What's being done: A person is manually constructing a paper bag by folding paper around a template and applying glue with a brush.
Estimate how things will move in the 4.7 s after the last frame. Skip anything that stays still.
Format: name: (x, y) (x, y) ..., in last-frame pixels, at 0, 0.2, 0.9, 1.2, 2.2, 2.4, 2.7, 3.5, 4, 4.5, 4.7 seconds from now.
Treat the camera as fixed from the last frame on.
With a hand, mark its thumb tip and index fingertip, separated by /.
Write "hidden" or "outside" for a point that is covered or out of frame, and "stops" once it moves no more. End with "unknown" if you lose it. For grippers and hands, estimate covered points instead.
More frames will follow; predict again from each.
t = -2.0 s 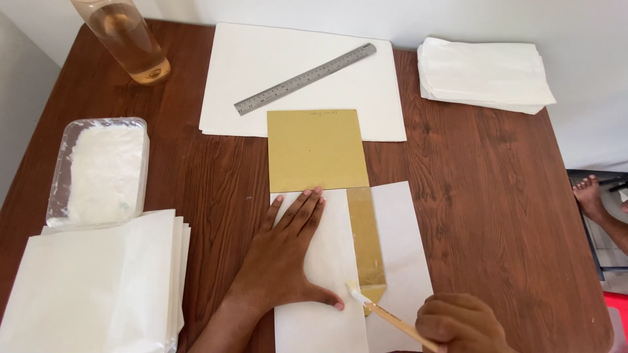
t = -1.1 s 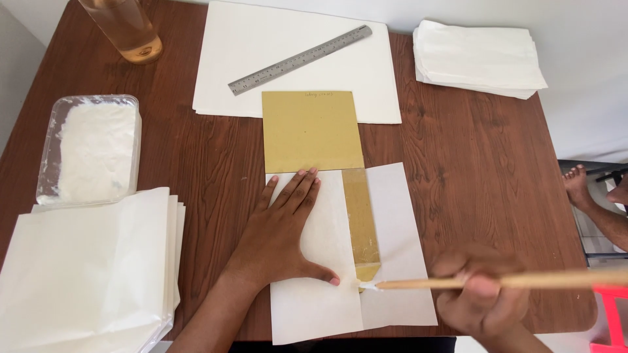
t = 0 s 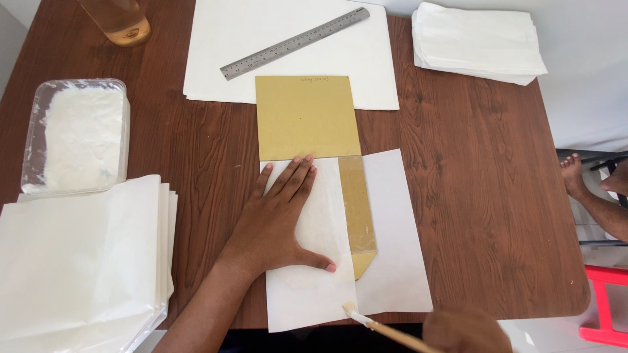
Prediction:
wooden glue brush: (412, 343) (438, 257) (400, 331) (390, 349) (457, 297) (466, 238) (419, 265) (441, 279) outside (363, 154) (147, 46)
white paper sheet for the bag: (341, 238) (341, 238) (337, 238) (339, 237) (333, 237) (330, 241) (324, 240) (337, 238) (340, 239) (332, 229) (334, 201)
left hand: (338, 272)/(313, 166) (337, 273)/(313, 167) (335, 273)/(311, 166) (336, 273)/(311, 166) (336, 273)/(311, 165) (336, 274)/(311, 167) (334, 279)/(310, 167) (334, 275)/(313, 165) (333, 276)/(313, 166) (312, 205)/(312, 169) (324, 213)/(319, 170)
right hand: (423, 317)/(426, 320) (441, 237)/(445, 252) (401, 342)/(405, 331) outside (559, 350)/(544, 338) (541, 259)/(522, 244) (415, 273)/(390, 253) (446, 296)/(428, 278) outside (444, 147)/(428, 132) (120, 43)/(133, 43)

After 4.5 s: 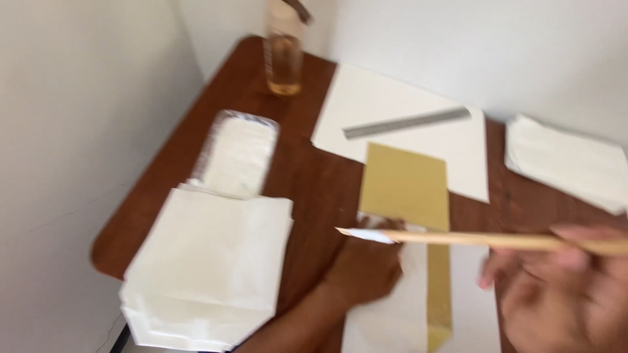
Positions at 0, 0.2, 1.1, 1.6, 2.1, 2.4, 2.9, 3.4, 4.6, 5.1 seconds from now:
wooden glue brush: (481, 240) (351, 124) (259, 134) stops
white paper sheet for the bag: (412, 294) (414, 268) (416, 252) (403, 301) (407, 290) (409, 284) (409, 286) (412, 289) (405, 292) (403, 293)
left hand: (398, 266)/(404, 234) (401, 276)/(405, 235) (398, 269)/(404, 242) (396, 268)/(400, 238) (401, 267)/(407, 236) (403, 267)/(408, 234) (405, 265)/(408, 234) (416, 285)/(407, 233) (418, 302)/(408, 229) (417, 303)/(408, 230)
right hand: (574, 260)/(556, 242) (350, 125)/(351, 124) (348, 160)/(354, 131) (482, 301)/(488, 265) (452, 280)/(454, 240) (450, 280)/(445, 242) (450, 282)/(444, 243) (467, 343)/(473, 263) outside outside

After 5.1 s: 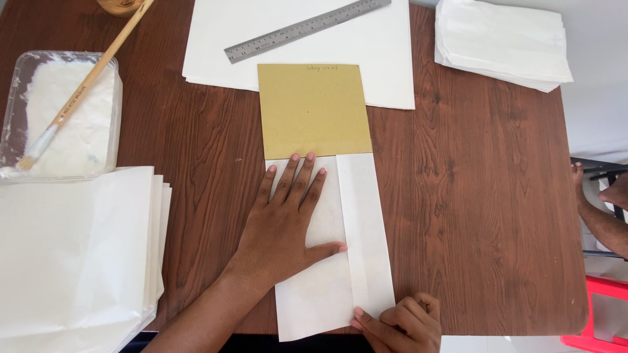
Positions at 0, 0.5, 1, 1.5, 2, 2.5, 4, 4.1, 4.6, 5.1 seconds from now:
left hand: (347, 247)/(322, 169) (347, 248)/(323, 170) (342, 225)/(324, 174) (337, 218)/(329, 172) (340, 218)/(333, 172) (336, 220)/(329, 173) (339, 222)/(345, 173) (340, 222)/(348, 173) (338, 220)/(338, 168) (338, 222)/(340, 167)
right hand: (352, 313)/(356, 312) (356, 320)/(357, 315) (380, 222)/(388, 165) (364, 221)/(373, 160) (350, 214)/(376, 218) (369, 210)/(374, 217) (354, 213)/(355, 217) (355, 216)/(356, 221) (361, 315)/(349, 263) outside/(358, 336)

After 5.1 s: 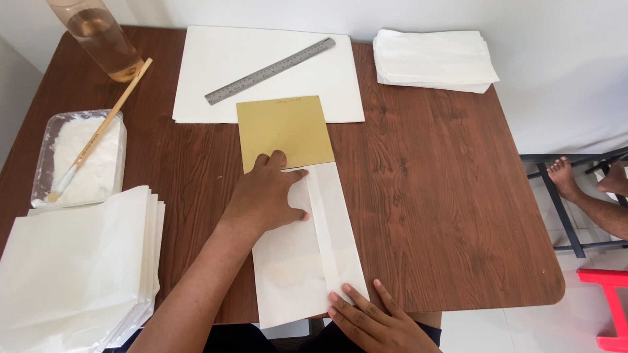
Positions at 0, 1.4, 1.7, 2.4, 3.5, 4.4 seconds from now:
white paper sheet for the bag: (304, 240) hidden (277, 215) (278, 241) (277, 251) (273, 240)
right hand: (347, 340)/(328, 311) (166, 158)/(167, 161) (297, 220)/(291, 215) (348, 289)/(348, 269) (308, 275)/(298, 260) (303, 255)/(298, 259)

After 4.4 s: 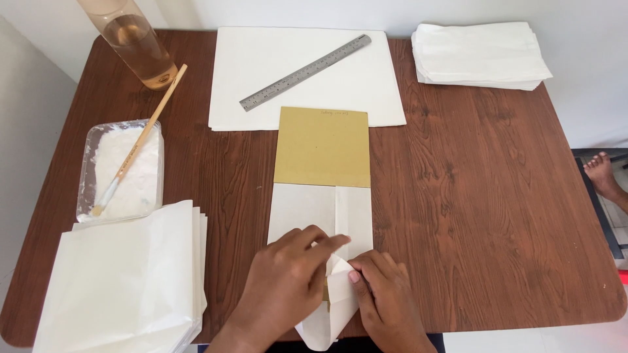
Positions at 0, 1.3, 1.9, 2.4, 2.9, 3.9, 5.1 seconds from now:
white paper sheet for the bag: (323, 257) (326, 260) (324, 254) (326, 256) (334, 258) (335, 260) hidden
yellow cardboard template: (323, 158) (323, 158) (324, 156) (328, 158) (309, 164) (314, 164) (309, 171)
left hand: (319, 256)/(346, 239) (320, 222)/(318, 257) (332, 222)/(309, 242) (307, 248)/(322, 231) (320, 264)/(340, 242) (319, 262)/(333, 230) unknown
right hand: (354, 272)/(346, 275) (344, 256)/(341, 263) (340, 247)/(344, 250) (335, 247)/(348, 246) (348, 247)/(368, 242) outside/(336, 333) (138, 93)/(150, 119)

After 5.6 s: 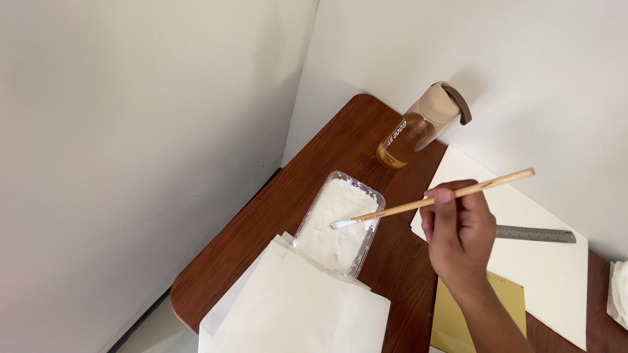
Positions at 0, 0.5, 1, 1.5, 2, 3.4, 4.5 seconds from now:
wooden glue brush: (427, 201) (544, 260) outside outside outside outside outside
right hand: (447, 190)/(428, 196) (612, 252)/(572, 253) outside outside outside outside outside

